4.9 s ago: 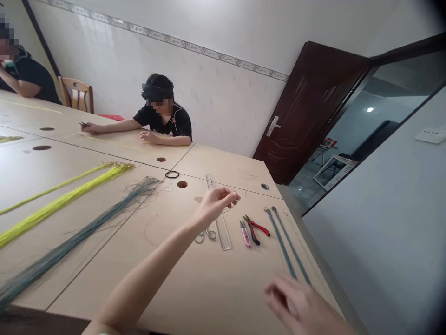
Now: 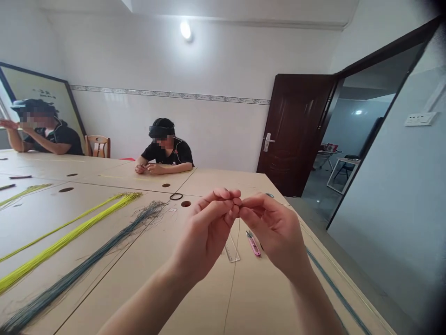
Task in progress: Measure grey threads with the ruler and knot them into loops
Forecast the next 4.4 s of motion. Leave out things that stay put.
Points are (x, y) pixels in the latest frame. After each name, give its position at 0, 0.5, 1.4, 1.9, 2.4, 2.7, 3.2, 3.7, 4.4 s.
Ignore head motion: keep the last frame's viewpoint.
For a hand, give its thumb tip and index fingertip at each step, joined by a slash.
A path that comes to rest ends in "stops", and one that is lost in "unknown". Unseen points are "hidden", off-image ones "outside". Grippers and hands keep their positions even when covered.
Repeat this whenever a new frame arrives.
single grey thread: (237, 207) (230, 218) (235, 213) (234, 213) (231, 216) (232, 216) (230, 220) (230, 221) (237, 216)
left hand: (233, 203)/(229, 197) (228, 211)/(224, 206) (231, 210)/(235, 217) (232, 211)/(229, 225) (229, 210)/(227, 226) (232, 210)/(228, 228) (230, 208)/(225, 227) (228, 208)/(225, 227) (236, 214)/(240, 224)
right hand: (239, 211)/(236, 211) (233, 221)/(229, 224) (240, 210)/(239, 218) (238, 214)/(235, 222) (235, 219)/(233, 224) (236, 221)/(236, 228) (238, 218)/(231, 215) (235, 224)/(230, 225) (241, 213)/(239, 220)

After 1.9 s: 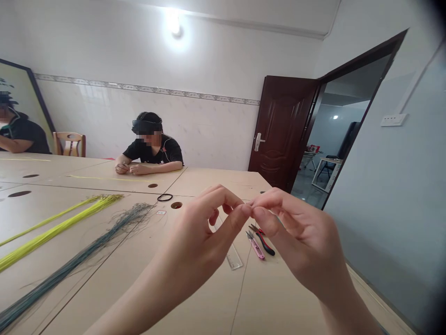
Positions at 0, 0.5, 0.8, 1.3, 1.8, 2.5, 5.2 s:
single grey thread: (251, 207) (247, 212) (249, 211) (248, 217) (247, 219) (253, 211) (227, 204)
clear plastic ruler: (232, 253) (232, 253) (232, 253) (232, 253) (232, 253) (232, 253) (302, 215)
left hand: (249, 204)/(244, 224) (245, 204)/(243, 226) (250, 203)/(245, 229) (248, 200)/(239, 228) (245, 201)/(239, 228) (254, 209)/(258, 222) (223, 195)/(226, 212)
right hand: (257, 209)/(253, 220) (253, 215)/(250, 223) (254, 218)/(256, 228) (258, 213)/(249, 210) (254, 222)/(250, 224) (258, 207)/(259, 217) (291, 290)/(280, 254)

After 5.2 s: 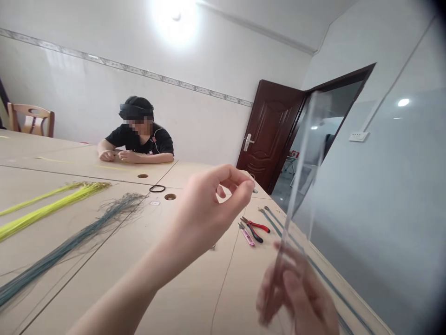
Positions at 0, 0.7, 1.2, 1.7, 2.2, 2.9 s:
single grey thread: (252, 189) (264, 188) (276, 195) stops
clear plastic ruler: (295, 205) (327, 207) (337, 204) (339, 204) stops
left hand: (249, 182)/(250, 195) (261, 189)/(264, 201) (274, 197)/(274, 210) (272, 195)/(273, 206) (273, 198)/(272, 211) (273, 198)/(273, 212)
right hand: (294, 253)/(283, 231) (328, 196)/(317, 199) (323, 190)/(320, 198) (322, 189)/(322, 197) (326, 190)/(319, 199) (323, 188)/(325, 200)

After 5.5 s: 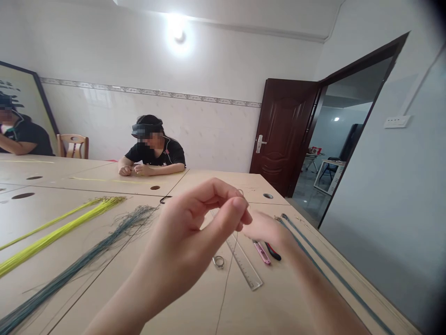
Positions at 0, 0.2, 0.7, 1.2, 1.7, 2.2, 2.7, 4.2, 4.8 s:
single grey thread: (238, 223) (255, 217) (262, 226) (271, 227) (273, 229) (273, 229) (282, 236) (283, 241) (283, 241)
left hand: (241, 198)/(244, 222) (252, 214)/(253, 236) (260, 217)/(259, 242) (259, 229)/(266, 241) (265, 226)/(275, 246) (264, 229)/(273, 244) (266, 235)/(274, 249) (266, 243)/(280, 260) (266, 244)/(281, 263)
right hand: (235, 217)/(241, 228) (257, 199)/(245, 202) (271, 225)/(264, 227) (275, 218)/(273, 233) (280, 227)/(276, 238) (288, 222)/(277, 221) (288, 222)/(284, 248) (288, 238)/(293, 258) (288, 239)/(293, 259)

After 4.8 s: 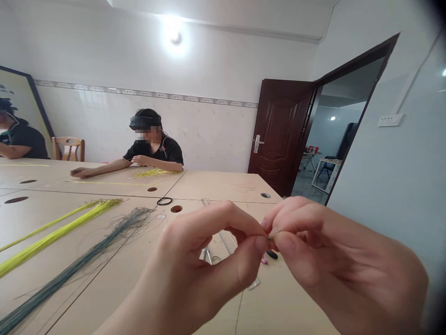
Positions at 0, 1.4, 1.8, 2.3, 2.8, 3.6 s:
left hand: (255, 241)/(268, 259) (250, 239)/(264, 254) (249, 241)/(264, 257) (257, 240)/(264, 263) (263, 231)/(264, 254) (260, 226)/(260, 248)
right hand: (275, 234)/(278, 254) (274, 235)/(271, 252) (277, 240)/(273, 255) (277, 216)/(268, 213) (275, 234)/(272, 241) (271, 237)/(270, 241)

